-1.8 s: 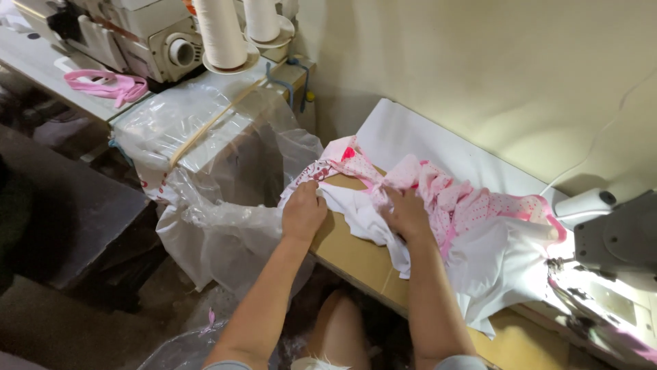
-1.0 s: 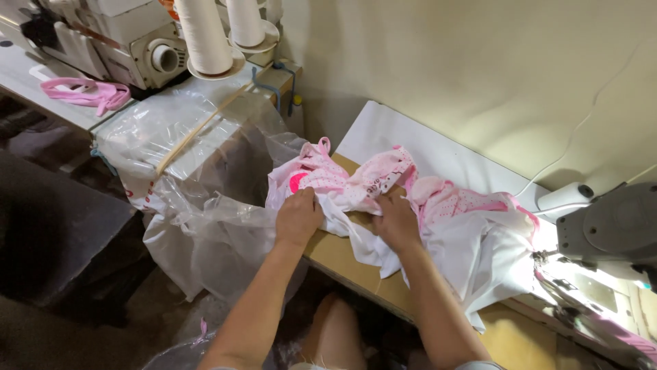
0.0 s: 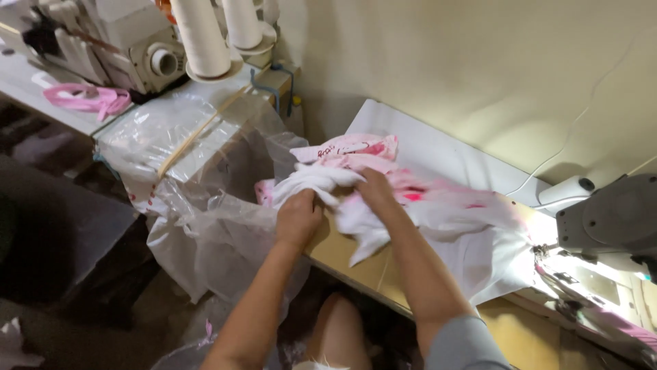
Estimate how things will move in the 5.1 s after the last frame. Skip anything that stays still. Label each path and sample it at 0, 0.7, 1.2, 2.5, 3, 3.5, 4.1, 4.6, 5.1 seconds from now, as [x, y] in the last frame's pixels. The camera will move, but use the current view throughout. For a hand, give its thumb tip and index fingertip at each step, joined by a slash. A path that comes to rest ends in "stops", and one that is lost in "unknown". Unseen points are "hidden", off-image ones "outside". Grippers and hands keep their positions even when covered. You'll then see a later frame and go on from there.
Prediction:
chain of pink and white garments joined by pink trim: [400, 200] [385, 225] [389, 202] [394, 206] [417, 212] stops
left hand: [317, 205]/[312, 203] [309, 205]/[300, 204] [312, 203]/[301, 193] [298, 200]/[292, 196] [318, 206]/[315, 186] [335, 233]/[330, 210] [334, 234]/[327, 216] [343, 251]/[339, 239] outside
right hand: [353, 180]/[348, 165] [319, 230]/[312, 199] [353, 181]/[347, 161] [519, 333]/[511, 325] [523, 333]/[517, 327] [526, 331]/[520, 327] [532, 339]/[525, 333] [535, 347]/[527, 340] [528, 342]/[520, 336]

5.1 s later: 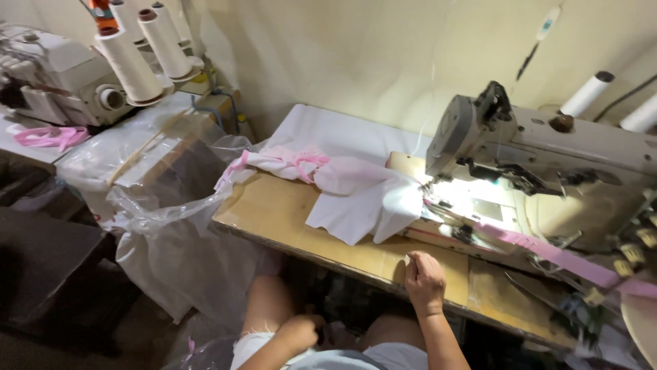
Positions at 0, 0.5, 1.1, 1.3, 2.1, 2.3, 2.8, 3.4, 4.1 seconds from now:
chain of pink and white garments joined by pink trim: [334, 180] [334, 180] [334, 180] [334, 180] [334, 180] [334, 180] [334, 180] [351, 174] [343, 170]
white garment piece with pink dotted panel: [339, 335] [339, 335] [339, 335] [339, 335] [356, 337] [361, 338] [378, 340] [409, 311] [386, 283]
left hand: [316, 338]/[325, 331] [340, 326]/[346, 322] [333, 328]/[338, 329] [342, 323]/[344, 320] [343, 317]/[348, 302] [347, 311]/[347, 304] [380, 326]/[388, 327] [377, 175]/[376, 167] [359, 279]/[369, 269]
right hand: [415, 260]/[409, 257] [421, 266]/[414, 261] [424, 266]/[419, 264] [426, 266]/[420, 263] [419, 254]/[415, 252] [415, 258]/[412, 253] [407, 259]/[404, 256] [427, 294]/[422, 288] [440, 263]/[433, 265]

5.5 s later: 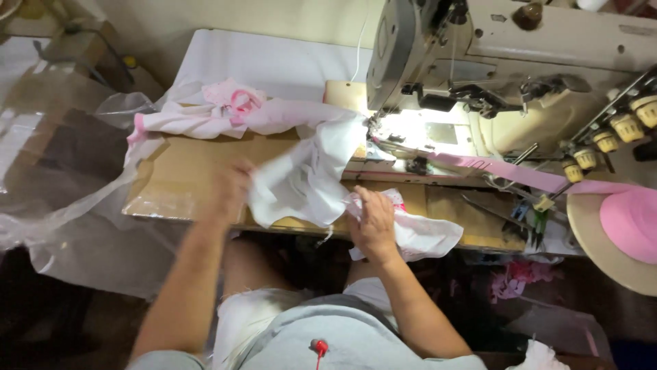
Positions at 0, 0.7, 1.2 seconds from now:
white garment piece with pink dotted panel: [334, 195] [280, 164] [247, 220]
left hand: [248, 181]/[253, 179] [131, 100]/[119, 87] [218, 201]/[226, 177]
right hand: [346, 212]/[355, 188] [379, 198]/[377, 195] [333, 267]/[329, 261]

